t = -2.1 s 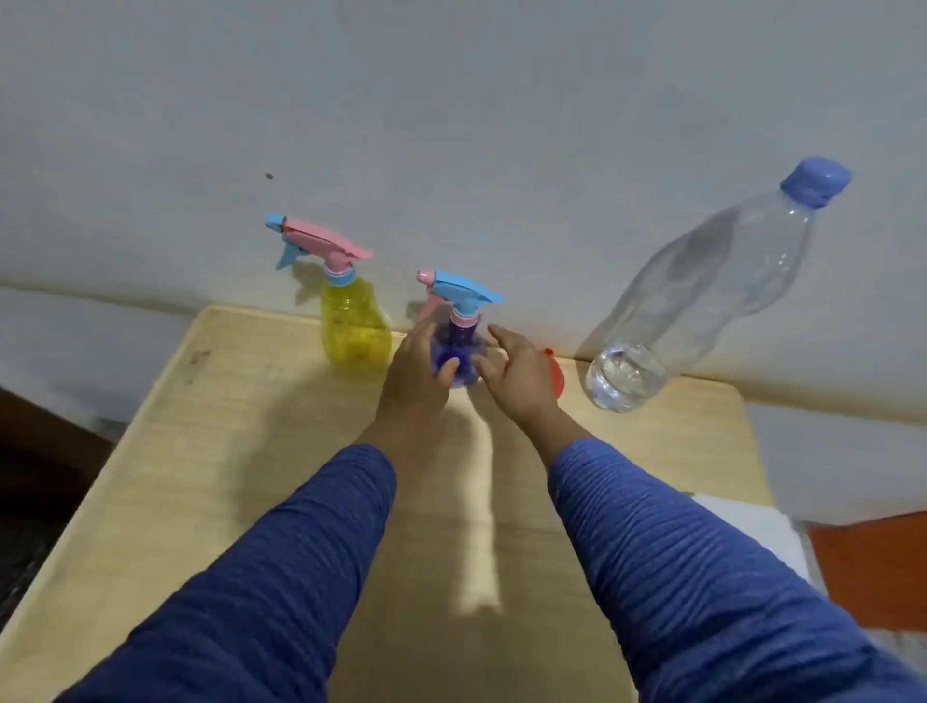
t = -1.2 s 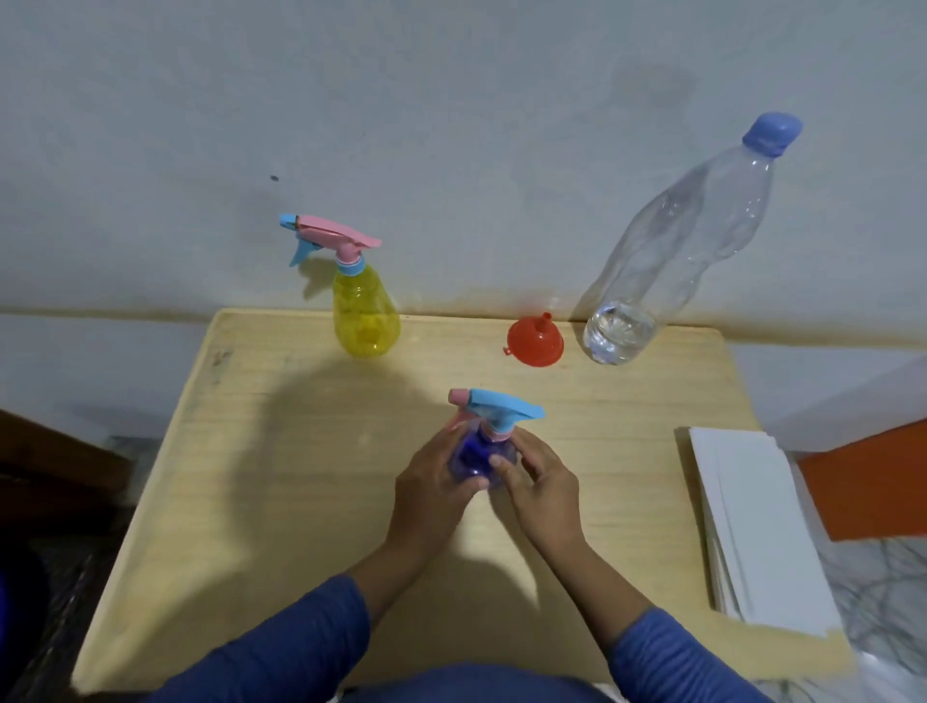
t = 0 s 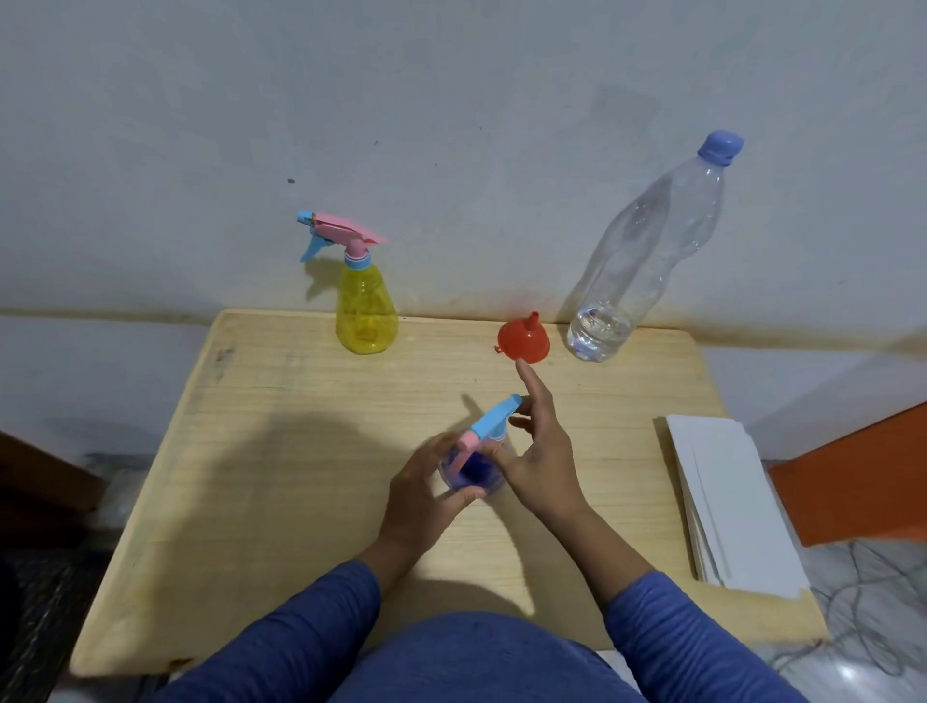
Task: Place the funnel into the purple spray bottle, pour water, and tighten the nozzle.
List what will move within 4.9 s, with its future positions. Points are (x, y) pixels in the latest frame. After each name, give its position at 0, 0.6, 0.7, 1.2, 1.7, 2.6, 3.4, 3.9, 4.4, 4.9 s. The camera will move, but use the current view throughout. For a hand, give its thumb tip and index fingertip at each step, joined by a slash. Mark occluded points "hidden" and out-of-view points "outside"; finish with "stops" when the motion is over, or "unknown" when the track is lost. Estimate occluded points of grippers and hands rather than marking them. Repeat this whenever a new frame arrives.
blue spray nozzle with pink trigger: (491, 423) (501, 424) (502, 420) (502, 423) (518, 393) (542, 417) (533, 433) stops
red funnel: (523, 339) (523, 339) (523, 339) (523, 339) (523, 339) (523, 339) (516, 338) (514, 352) (523, 314) (527, 359)
left hand: (479, 495)/(462, 436) (481, 492)/(460, 434) (483, 489)/(460, 433) (483, 488)/(462, 435) (478, 489)/(461, 436) (484, 487)/(464, 431) (494, 479)/(468, 426) (489, 482)/(462, 427) (487, 484)/(464, 432) (487, 489)/(469, 437)
right hand: (475, 436)/(515, 358) (491, 452)/(512, 364) (503, 443)/(520, 360) (493, 447)/(488, 385) (497, 416)/(500, 353) (543, 432)/(551, 402) (516, 350)/(513, 300) (517, 371)/(501, 334) (515, 301)/(524, 260) (540, 375)/(556, 346)

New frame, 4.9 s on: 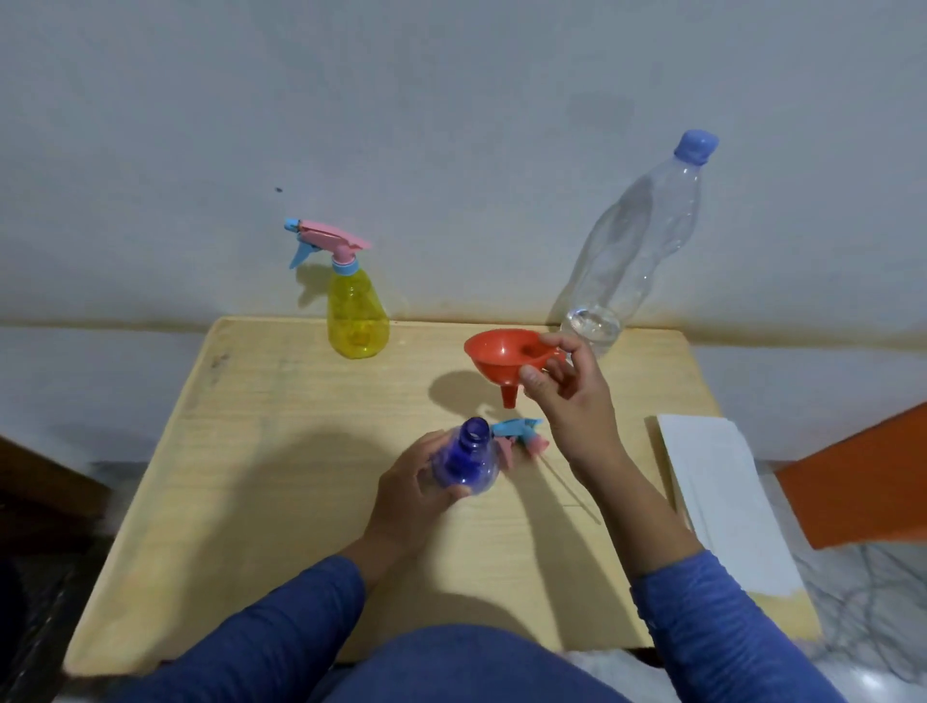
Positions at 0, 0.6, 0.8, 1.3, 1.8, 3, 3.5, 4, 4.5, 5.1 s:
red funnel: (508, 358) (476, 406) (477, 410) (493, 422) stops
clear plastic water bottle: (637, 249) (637, 249) (637, 249) (637, 249) (637, 249) (624, 266) (648, 295) (676, 366) stops
blue bottle cap: (695, 145) (695, 145) (695, 145) (695, 145) (695, 145) (709, 136) (765, 174) (809, 253) (807, 254) (804, 245)
left hand: (473, 488)/(456, 437) (468, 493)/(454, 440) (467, 493)/(455, 438) (470, 488)/(458, 437) (430, 460)/(423, 413) (696, 195)/(648, 155) (722, 270)/(701, 205) (743, 347)/(728, 263) (745, 348)/(729, 259) (741, 340)/(728, 254)
right hand: (520, 373)/(535, 344) (484, 444)/(500, 399) (483, 454)/(497, 401) (495, 462)/(528, 370) (536, 431)/(537, 404) (684, 156)/(695, 124) (716, 187)/(739, 169) (773, 266)/(771, 234) (781, 270)/(769, 219) (792, 259)/(766, 214)

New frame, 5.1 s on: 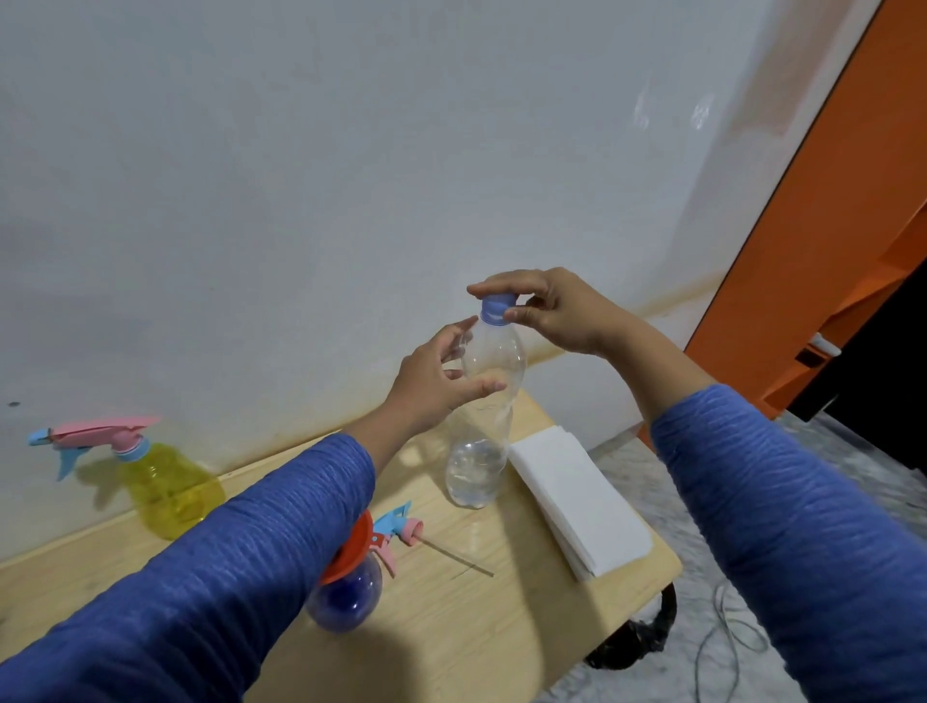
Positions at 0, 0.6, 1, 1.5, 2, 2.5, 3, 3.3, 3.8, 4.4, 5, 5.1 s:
clear plastic water bottle: (485, 409) (484, 409) (485, 407) (488, 406) (481, 404) (423, 422) (417, 459) (419, 450) (427, 417) (428, 407) (428, 399) (428, 397)
blue bottle cap: (498, 304) (537, 314) (512, 518) (505, 541) stops
left hand: (504, 379)/(473, 316) (500, 387)/(475, 321) (499, 387)/(473, 319) (500, 387)/(471, 317) (491, 379)/(450, 317) (241, 567)/(219, 545) (373, 605)/(318, 579) (367, 597)/(309, 579) stops
right hand: (502, 312)/(469, 289) (528, 329)/(532, 304) (505, 526)/(519, 517) (498, 475)/(539, 426) (455, 416)/(510, 326) (406, 445)/(370, 356) (431, 471)/(358, 440) (431, 460)/(356, 446) (429, 443)/(348, 447) (425, 436)/(349, 444) (431, 432)/(351, 445) (432, 431)/(351, 443)

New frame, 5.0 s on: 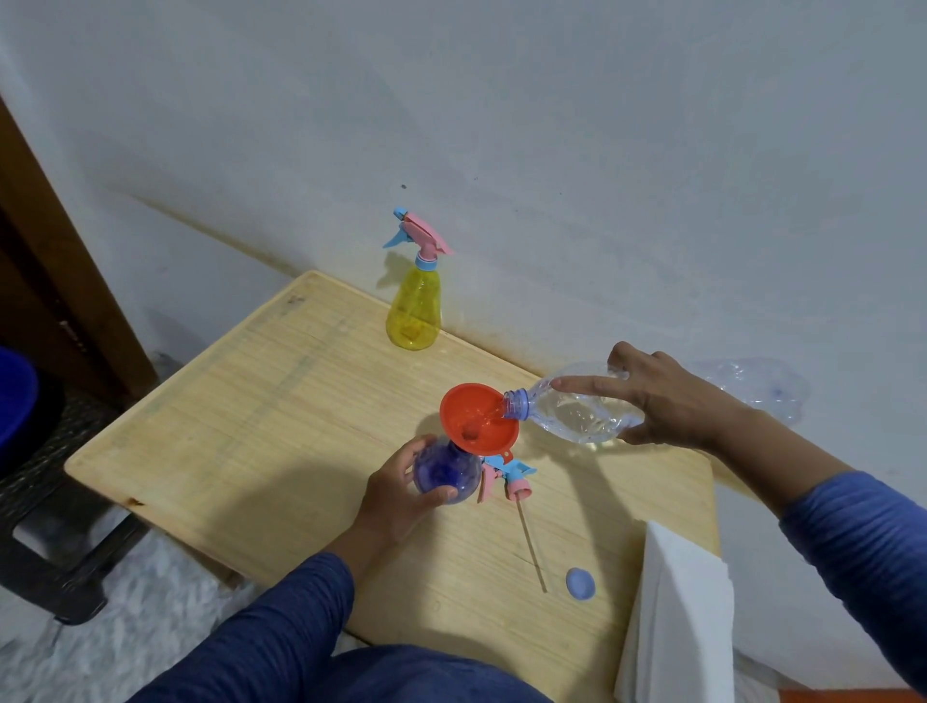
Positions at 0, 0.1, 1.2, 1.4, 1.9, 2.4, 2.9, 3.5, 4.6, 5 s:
blue spray nozzle with pink trigger: (511, 470) (511, 470) (511, 470) (511, 470) (511, 470) (511, 470) (511, 470) (511, 470) (501, 470) (547, 413)
red funnel: (479, 419) (479, 419) (479, 419) (479, 419) (479, 419) (478, 419) (483, 411) (513, 363) (488, 404) (488, 404)
clear plastic water bottle: (647, 400) (649, 399) (666, 424) (667, 440) (681, 443) stops
right hand: (614, 432)/(557, 373) (616, 432)/(559, 372) (632, 429)/(730, 353) (633, 436)/(756, 388) (635, 467)/(778, 475) (481, 468)/(492, 442) (498, 448)/(498, 434) (541, 386)/(543, 376) (510, 487)/(521, 459) (551, 437)/(593, 404)

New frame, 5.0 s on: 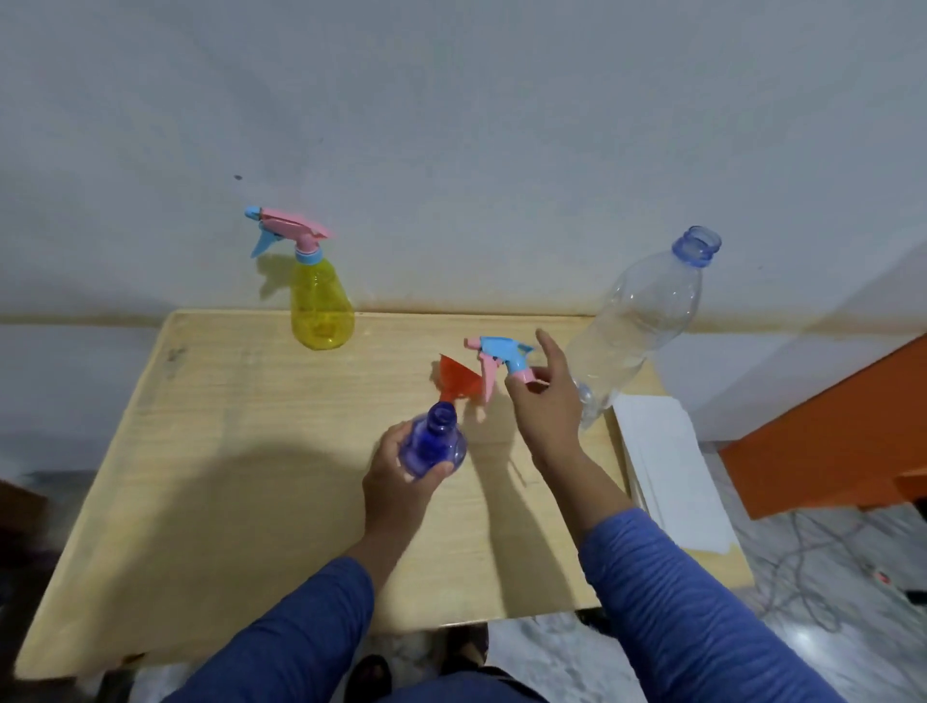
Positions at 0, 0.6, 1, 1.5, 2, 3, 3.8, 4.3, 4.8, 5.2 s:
blue spray nozzle with pink trigger: (501, 354) (510, 249) (483, 272) (447, 341) (439, 390) (445, 381) (452, 387) stops
right hand: (517, 376)/(539, 328) (489, 286)/(528, 228) (464, 311)/(499, 254) (436, 379)/(455, 325) (435, 416)/(441, 368) (426, 423)/(453, 355) (451, 423)/(427, 369) (458, 426)/(429, 375) (421, 424)/(422, 368) (422, 422)/(433, 358)

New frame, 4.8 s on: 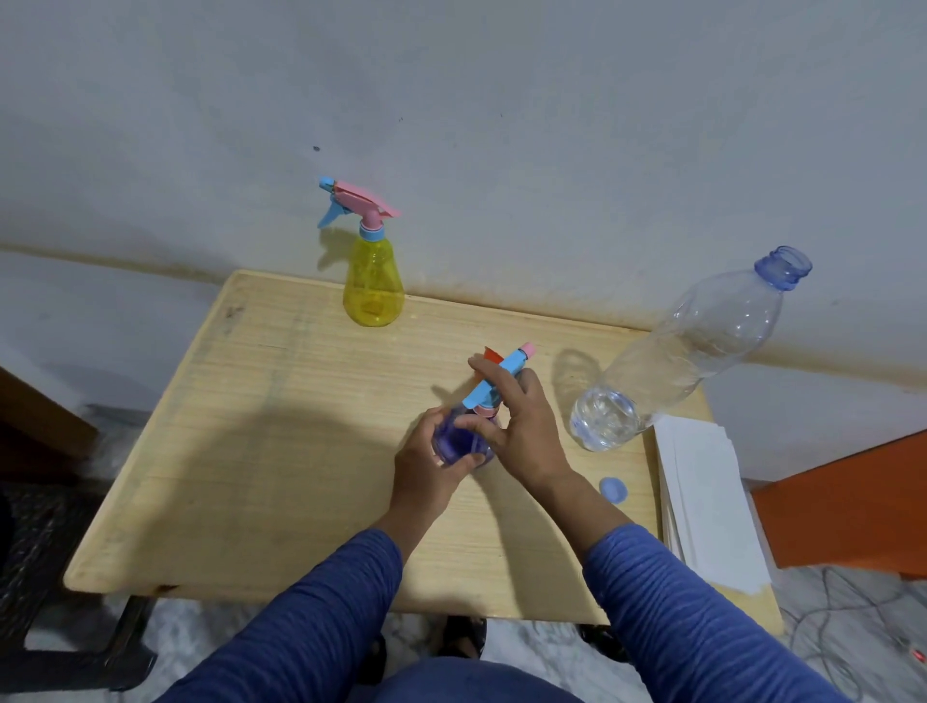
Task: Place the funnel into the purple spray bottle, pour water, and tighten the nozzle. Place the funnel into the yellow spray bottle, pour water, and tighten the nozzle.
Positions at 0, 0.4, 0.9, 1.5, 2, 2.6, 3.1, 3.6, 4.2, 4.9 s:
purple spray bottle: (462, 436) (462, 437) (461, 436) (461, 436) (510, 437) (513, 477) (512, 476) (508, 470) (495, 455) (480, 451)
blue spray nozzle with pink trigger: (497, 380) (495, 385) (495, 386) (498, 382) (524, 346) (460, 391) (458, 389) (458, 380) (473, 358) (486, 399)
left hand: (484, 457)/(456, 411) (483, 457)/(457, 413) (486, 456)/(455, 409) (479, 459)/(453, 412) (475, 462)/(457, 428) (365, 475)/(312, 458) (364, 477)/(313, 466) (365, 476)/(310, 460) (365, 477)/(310, 458) (485, 460)/(472, 416)
right hand: (462, 412)/(470, 356) (462, 410)/(483, 348) (483, 417)/(491, 347) (466, 409)/(549, 348) (506, 357)/(516, 306) (454, 373)/(433, 379) (452, 379)/(430, 388) (457, 365)/(434, 370) (469, 350)/(445, 340) (491, 442)/(495, 406)

